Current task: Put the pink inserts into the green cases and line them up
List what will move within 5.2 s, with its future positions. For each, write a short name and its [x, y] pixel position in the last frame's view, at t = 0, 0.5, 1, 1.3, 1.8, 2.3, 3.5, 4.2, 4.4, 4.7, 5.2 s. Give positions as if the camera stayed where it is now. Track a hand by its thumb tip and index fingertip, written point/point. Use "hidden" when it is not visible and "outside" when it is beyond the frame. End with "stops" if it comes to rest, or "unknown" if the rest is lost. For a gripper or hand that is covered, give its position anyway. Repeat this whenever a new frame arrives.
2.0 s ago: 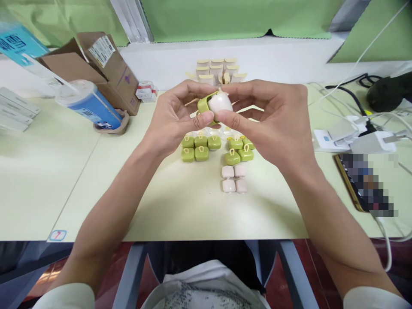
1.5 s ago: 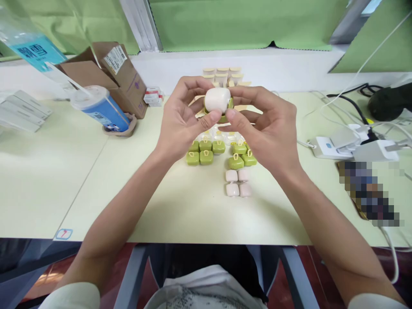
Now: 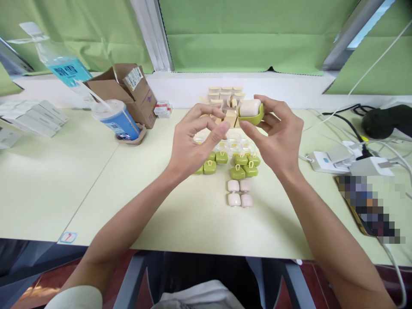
green case with loop: [251, 116] [228, 150] [223, 168] stops
green case with loop: [240, 159] [240, 159] [240, 159] [240, 159] [240, 159] [240, 159] [241, 162] [228, 150] [214, 141] [207, 130] [208, 132]
left hand: [235, 125]/[228, 130] [211, 113]/[207, 121] [195, 167]/[194, 147] [195, 170]/[197, 148] [196, 155]/[198, 129] [205, 152]/[207, 140] [206, 150]/[208, 140] [230, 157]/[232, 129] [232, 143]/[228, 122] [220, 134]/[218, 115] [218, 140]/[219, 117]
right hand: [236, 126]/[247, 97] [234, 157]/[227, 144] [233, 169]/[224, 165] [230, 169]/[223, 165] [237, 154]/[237, 155] [250, 153]/[247, 156] [247, 154]/[243, 157] [245, 142]/[241, 144] [236, 142]/[233, 139] [241, 180]/[234, 182] [239, 181]/[234, 184]

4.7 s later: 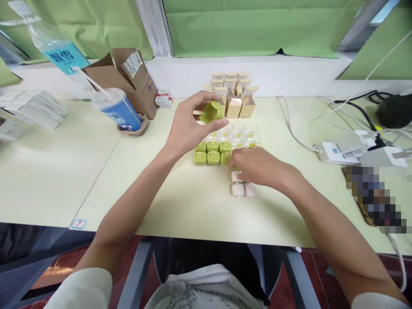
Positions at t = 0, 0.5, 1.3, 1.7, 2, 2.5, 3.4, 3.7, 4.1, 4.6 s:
green case with loop: [213, 112] [213, 117] [212, 117] [212, 120] [213, 119] [214, 119] [216, 123] [223, 126] [229, 128] [230, 133]
pink insert: [236, 177] [236, 177] [236, 177] [236, 177] [236, 177] [236, 177] [238, 167] [259, 127] [241, 118] [238, 129]
left hand: [225, 122]/[222, 101] [223, 128]/[223, 103] [218, 130]/[222, 110] [218, 131]/[222, 112] [218, 131]/[223, 112] [221, 131]/[224, 113] [225, 136]/[225, 117] [228, 140]/[232, 117] [236, 141]/[240, 117] [242, 149]/[240, 123]
right hand: [245, 171]/[238, 173] [243, 171]/[238, 175] [238, 162]/[238, 167] [243, 166]/[245, 174] [237, 165]/[242, 173] [236, 164]/[234, 163] [247, 170]/[242, 168] [265, 137]/[256, 115] [240, 123]/[242, 108] [238, 134]/[236, 125]

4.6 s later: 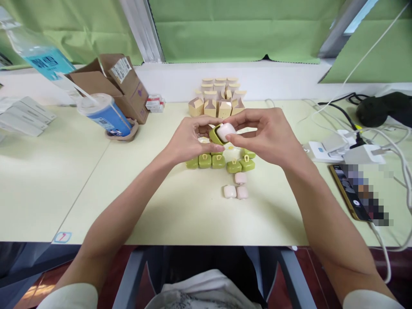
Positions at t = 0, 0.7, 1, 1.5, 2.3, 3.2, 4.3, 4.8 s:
green case with loop: [218, 136] [223, 127] [224, 124] [222, 130] [219, 126] [214, 134] [216, 114] [219, 122]
pink insert: [226, 132] [227, 123] [223, 121] [221, 128] [228, 126] [223, 133] [213, 113] [219, 123]
left hand: [231, 151]/[228, 126] [222, 132]/[218, 118] [217, 126]/[214, 116] [218, 134]/[214, 125] [216, 128]/[223, 118] [215, 141]/[211, 135] [224, 123]/[217, 104] [231, 134]/[227, 118]
right hand: [226, 137]/[224, 128] [222, 130]/[221, 116] [217, 132]/[215, 112] [218, 135]/[213, 122] [220, 138]/[220, 121] [215, 145]/[214, 129] [230, 128]/[228, 115] [231, 131]/[226, 125]

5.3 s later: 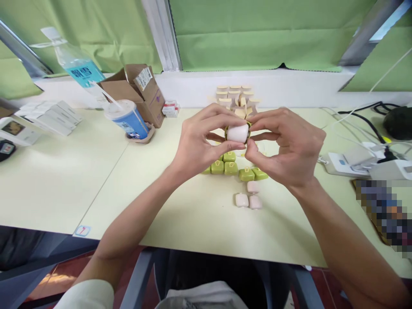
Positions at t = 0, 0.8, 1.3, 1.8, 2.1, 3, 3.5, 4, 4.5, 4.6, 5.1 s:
green case with loop: [239, 133] [259, 115] [248, 156] [242, 157] stops
pink insert: [238, 133] [245, 116] hidden hidden hidden hidden hidden hidden hidden hidden hidden
green case with loop: [247, 175] [247, 175] [247, 175] [247, 175] [247, 175] [247, 175] [247, 175] [247, 169] [217, 124] [221, 122] [232, 124]
pink insert: [241, 200] [241, 200] [241, 200] [241, 200] [241, 200] [241, 200] [241, 200] [241, 200] [240, 201] [239, 202] [250, 130]
left hand: [253, 143]/[245, 125] [238, 129]/[237, 105] [207, 139]/[195, 130] [212, 148]/[201, 133] [209, 145]/[200, 134] [204, 135]/[204, 130] [208, 136]/[211, 135] [236, 158]/[239, 143] [229, 131]/[223, 112] [229, 121]/[226, 112] [237, 119]/[241, 107]
right hand: [250, 139]/[245, 133] [253, 129]/[256, 101] [255, 159]/[242, 151] [251, 160]/[241, 154] [249, 159]/[240, 153] [255, 152]/[251, 156] [252, 170]/[251, 174] [255, 160]/[253, 166] [243, 204]/[239, 196] [247, 200]/[241, 200] [249, 140]/[252, 119]

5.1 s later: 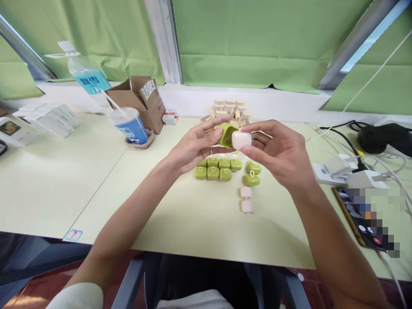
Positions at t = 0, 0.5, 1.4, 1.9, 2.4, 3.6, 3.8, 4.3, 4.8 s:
green case with loop: [227, 135] [232, 142] [234, 146] [240, 145] [239, 143] [241, 173] [237, 174] stops
pink insert: [241, 140] [243, 140] [229, 138] [234, 142] [231, 142] hidden hidden hidden hidden
left hand: [231, 131]/[235, 120] [239, 147]/[236, 132] [243, 145]/[235, 129] [250, 152]/[241, 138] [245, 150]/[236, 135] [214, 175]/[213, 148] [214, 178]/[215, 148] [216, 181]/[219, 155] [218, 176]/[223, 149]
right hand: [241, 149]/[244, 131] [239, 145]/[244, 134] [238, 144]/[233, 129] [246, 146]/[242, 142] [242, 148]/[238, 135] [253, 173]/[238, 171] [250, 171]/[237, 169] [243, 173]/[233, 168] [266, 160]/[264, 159]

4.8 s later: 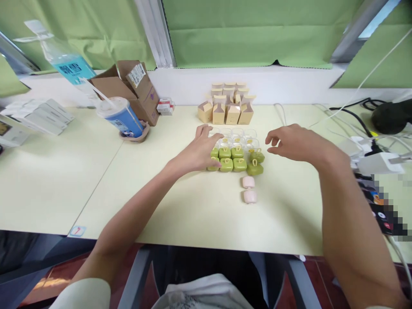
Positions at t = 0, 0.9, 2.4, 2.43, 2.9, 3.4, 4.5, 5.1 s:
green case with loop: [256, 156] [256, 156] [233, 145] [231, 142] [223, 131] [223, 130] [228, 141] [228, 141]
pink insert: [248, 182] [248, 182] [248, 182] [248, 182] [248, 175] [247, 165] [237, 131] [238, 136]
left hand: [218, 167]/[222, 138] [201, 137]/[201, 127] [231, 155]/[235, 137] [229, 153]/[232, 136] [229, 148]/[229, 124] [229, 148]/[227, 115] [240, 152]/[224, 133] [239, 156]/[224, 131]
right hand: [270, 148]/[268, 146] [257, 142]/[253, 134] [243, 139]/[240, 139] [244, 139]/[241, 138] [251, 186]/[248, 189] [250, 171]/[245, 171] [238, 140]/[229, 125] [233, 140]/[233, 136]

